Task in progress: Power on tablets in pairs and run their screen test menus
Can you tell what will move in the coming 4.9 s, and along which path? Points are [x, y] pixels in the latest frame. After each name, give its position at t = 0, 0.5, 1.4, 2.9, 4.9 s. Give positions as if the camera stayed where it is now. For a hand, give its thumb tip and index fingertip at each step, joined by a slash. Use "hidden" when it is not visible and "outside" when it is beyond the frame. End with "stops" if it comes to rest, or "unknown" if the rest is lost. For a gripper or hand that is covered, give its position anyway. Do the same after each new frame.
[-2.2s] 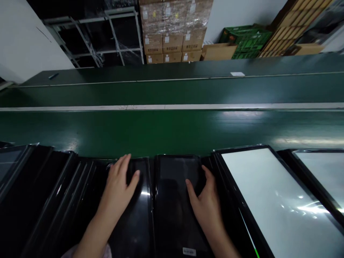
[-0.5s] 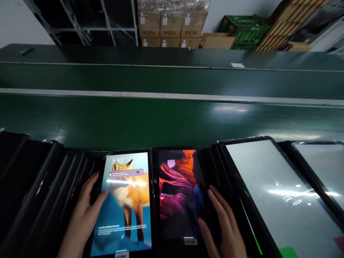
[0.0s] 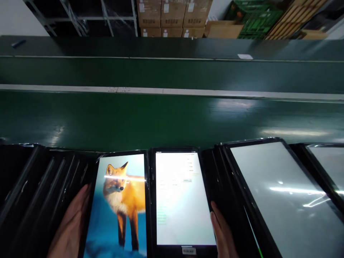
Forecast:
left hand: [81, 201]/[84, 187] [86, 226]/[83, 205] [97, 235]/[84, 205] [102, 203]/[91, 178] [91, 170]/[90, 161]

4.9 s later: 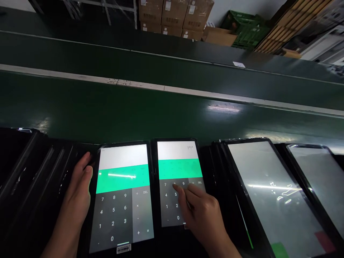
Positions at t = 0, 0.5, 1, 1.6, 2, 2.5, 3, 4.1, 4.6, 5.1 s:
right hand: [180, 189]/[173, 191] [206, 172]/[196, 180] [202, 173]/[193, 175] [156, 189]/[151, 190] [139, 186]/[141, 189] [142, 187]/[143, 191] [120, 211]/[118, 202] [145, 182]/[143, 175] [177, 168]/[173, 164] [190, 176]/[181, 168]

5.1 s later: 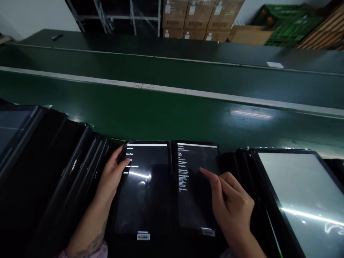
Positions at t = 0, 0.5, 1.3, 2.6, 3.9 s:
right hand: [213, 177]/[203, 169] [199, 182]/[187, 176] [210, 180]/[198, 176] [208, 171]/[202, 161] [212, 181]/[201, 173]

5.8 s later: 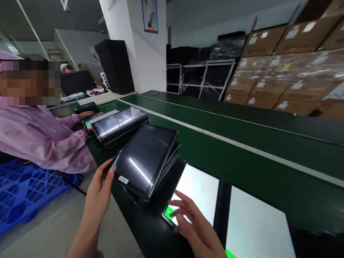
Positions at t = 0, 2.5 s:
black tablet with barcode sticker: [145, 159] [261, 233]
left hand: [114, 167]/[112, 160] [175, 191]/[171, 177]
right hand: [179, 205]/[174, 192] [288, 249]/[306, 241]

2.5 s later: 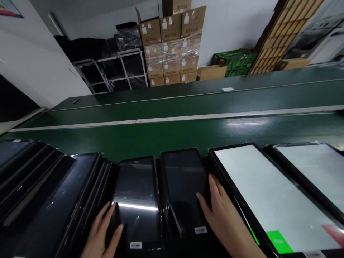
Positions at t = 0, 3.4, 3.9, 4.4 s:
left hand: [116, 219]/[113, 202] [119, 173]/[117, 173] [123, 180]/[118, 176] [120, 195]/[116, 189]

